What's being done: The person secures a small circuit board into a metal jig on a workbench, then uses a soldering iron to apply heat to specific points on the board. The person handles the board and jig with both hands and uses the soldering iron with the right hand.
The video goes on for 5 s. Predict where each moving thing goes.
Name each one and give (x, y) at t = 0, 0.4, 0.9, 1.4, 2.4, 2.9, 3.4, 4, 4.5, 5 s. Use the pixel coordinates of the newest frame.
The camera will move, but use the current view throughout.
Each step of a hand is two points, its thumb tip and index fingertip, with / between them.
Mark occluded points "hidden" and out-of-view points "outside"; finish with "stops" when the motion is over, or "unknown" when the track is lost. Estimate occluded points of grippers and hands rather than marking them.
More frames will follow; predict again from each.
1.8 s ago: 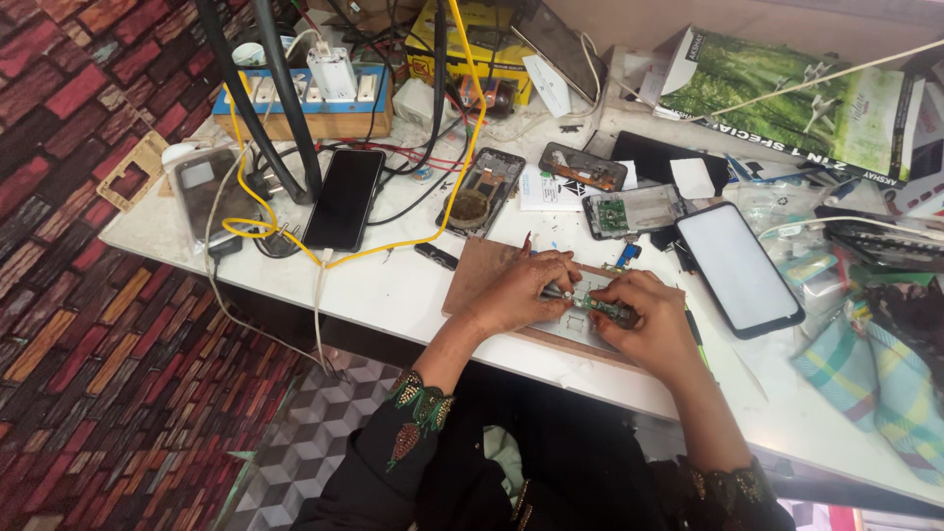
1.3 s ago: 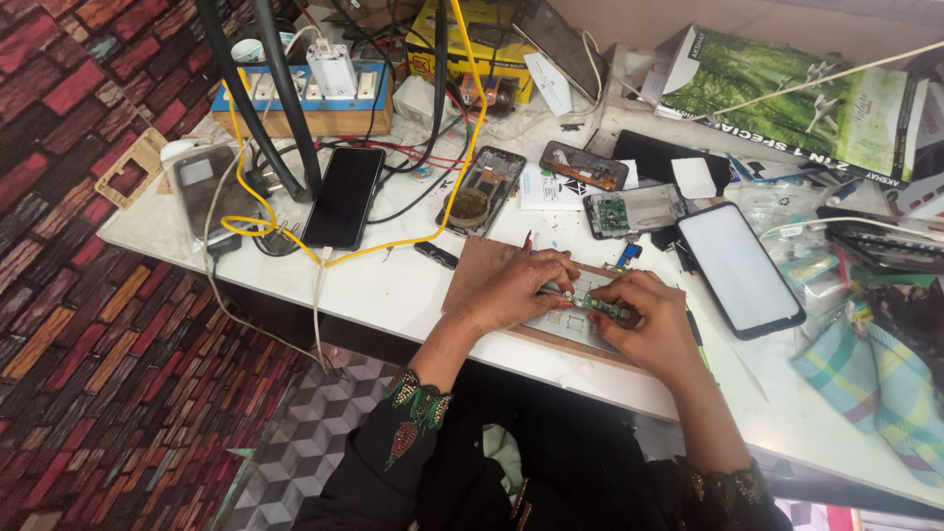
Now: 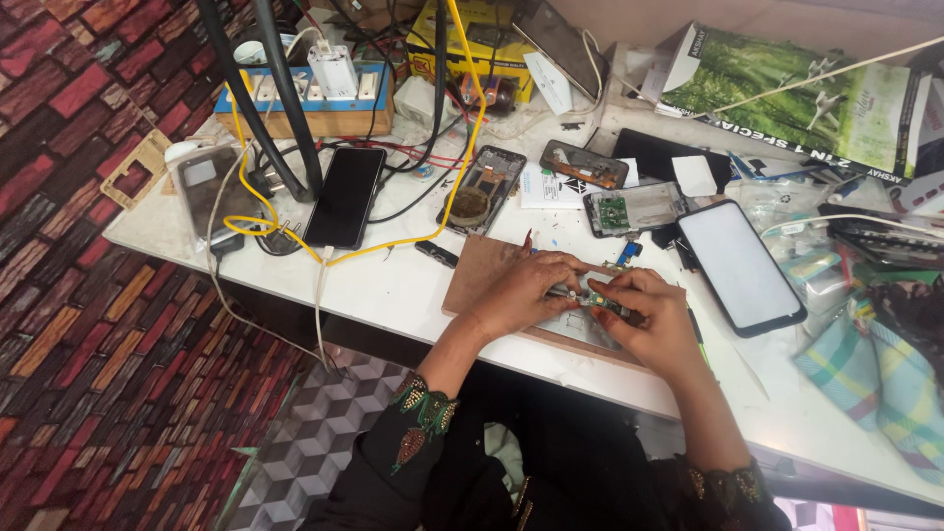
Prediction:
small green circuit board: (605, 302) (602, 302) (616, 274) (625, 274) (650, 262) (659, 262) (651, 261) (641, 263) stops
left hand: (578, 308)/(575, 297) (571, 308)/(564, 298) (566, 302)/(558, 292) (570, 301)/(576, 286) (539, 345)/(549, 236) (543, 345)/(554, 234) (550, 331)/(544, 228) (516, 276)/(502, 208) (522, 279)/(519, 266) (542, 287)/(540, 280)
right hand: (597, 316)/(592, 285) (594, 318)/(589, 287) (611, 296)/(608, 270) (624, 290)/(621, 265) (648, 271)/(648, 256) (658, 273)/(660, 258) (654, 271)/(653, 259) (647, 272)/(644, 263) stops

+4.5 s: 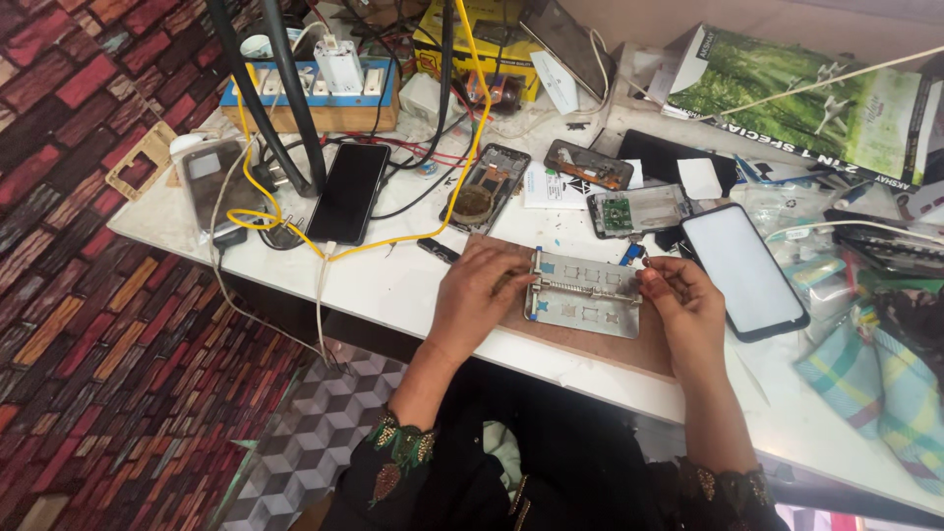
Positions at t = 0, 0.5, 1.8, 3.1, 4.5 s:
left hand: (524, 278)/(521, 265) (544, 287)/(542, 280) (521, 262)/(524, 251) (549, 290)/(547, 282) (544, 266)/(546, 255)

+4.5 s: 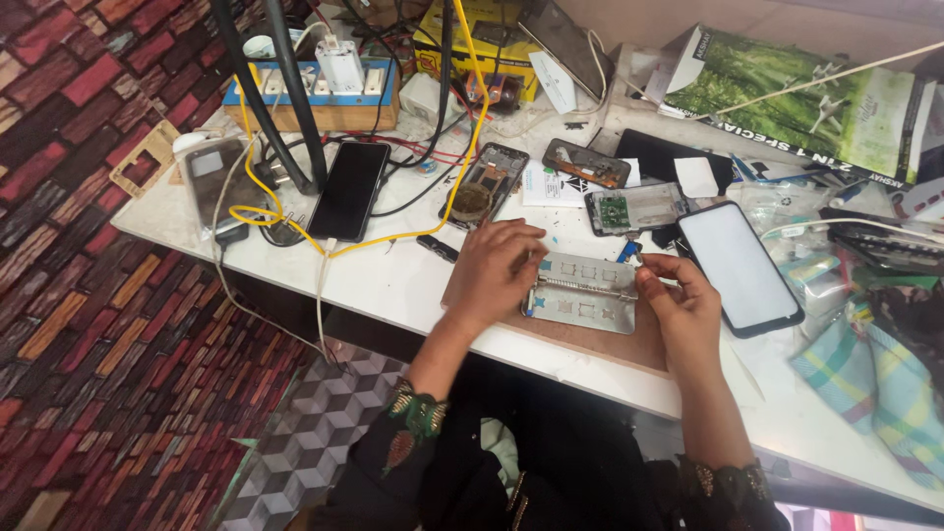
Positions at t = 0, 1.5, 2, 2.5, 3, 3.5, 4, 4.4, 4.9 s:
left hand: (541, 263)/(542, 252) (602, 294)/(602, 266) (622, 265)/(612, 258) (620, 271)/(613, 269) (619, 273)/(615, 271) (627, 277)/(623, 268) (600, 295)/(600, 280) (593, 304)/(591, 287) (587, 305)/(578, 293)
right hand: (642, 278)/(642, 262) (649, 275)/(648, 263) (626, 292)/(633, 273) (623, 296)/(626, 281) (626, 297)/(628, 284) (640, 289)/(646, 277) (643, 282)/(644, 260) (643, 285)/(642, 260) (642, 285)/(638, 267)

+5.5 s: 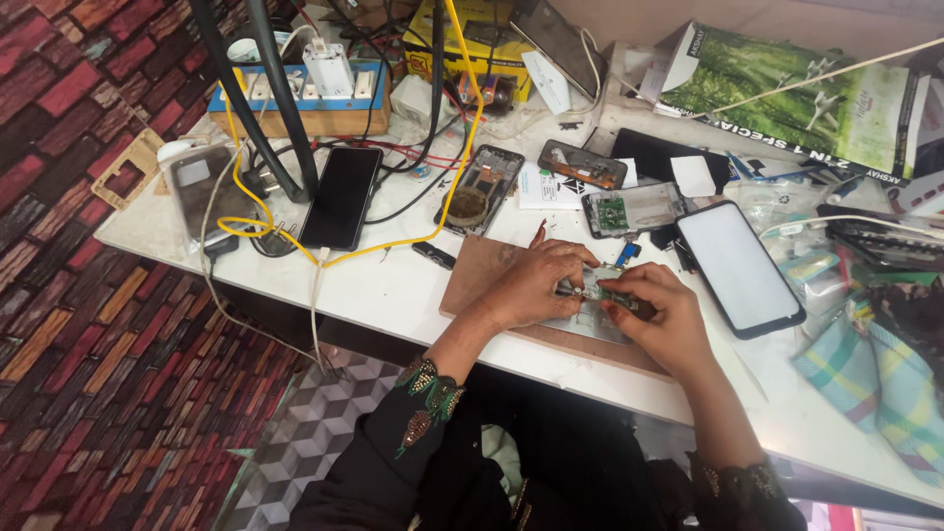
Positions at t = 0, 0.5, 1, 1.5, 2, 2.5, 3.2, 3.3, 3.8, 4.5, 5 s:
left hand: (577, 306)/(569, 294) (574, 303)/(562, 290) (575, 302)/(566, 291) (574, 301)/(565, 290) (574, 302)/(564, 290) (575, 304)/(567, 292) (576, 303)/(568, 291) (576, 303)/(568, 291) (572, 301)/(565, 290) (538, 283)/(549, 268) (523, 264)/(521, 251)

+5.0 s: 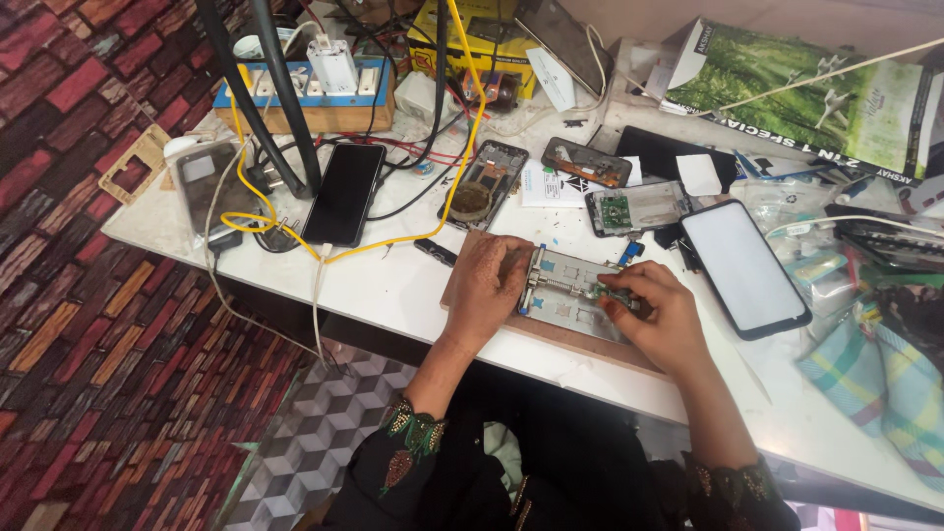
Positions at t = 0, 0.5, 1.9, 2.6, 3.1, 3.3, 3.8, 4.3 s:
left hand: (525, 261)/(523, 248) (579, 294)/(581, 286) (573, 280)/(576, 279) (553, 261)/(553, 255) (554, 340)/(533, 264) (557, 339)/(534, 259) (554, 336)/(528, 263) (503, 326)/(494, 321)
right hand: (607, 306)/(604, 282) (633, 290)/(615, 274) (636, 285)/(619, 272) (667, 279)/(648, 267) (673, 276)/(657, 268) (675, 275)/(658, 269) (704, 279)/(687, 275) (656, 314)/(658, 312)

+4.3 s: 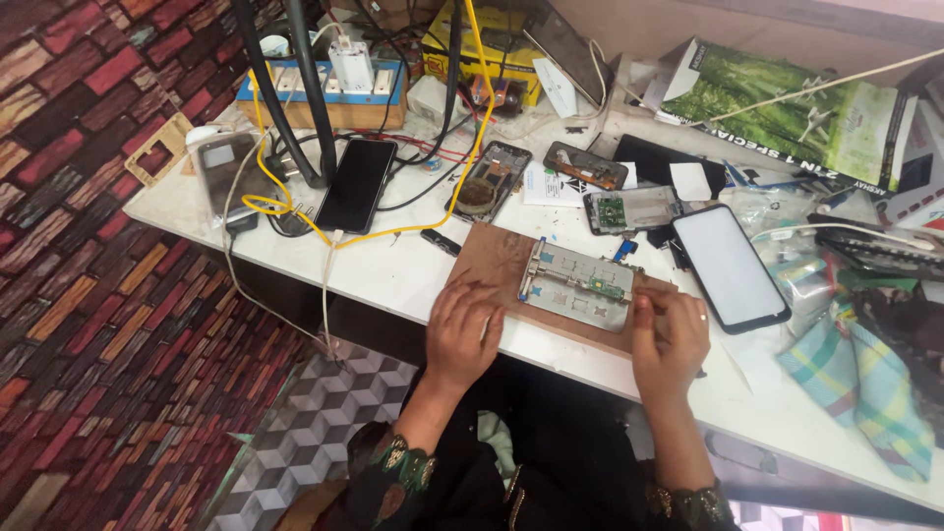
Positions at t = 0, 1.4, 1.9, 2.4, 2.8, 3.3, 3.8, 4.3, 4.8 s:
yellow soldering iron: hidden hidden hidden hidden (596, 291) (620, 338) (786, 344) (741, 308) (696, 311)
right hand: (644, 300)/(646, 298) (653, 297)/(655, 290) (642, 297)/(643, 287) (638, 305)/(640, 295) (614, 340)/(656, 305) (612, 365)/(622, 335) (749, 363)/(785, 349) (758, 336)/(754, 302) (728, 318)/(708, 301)

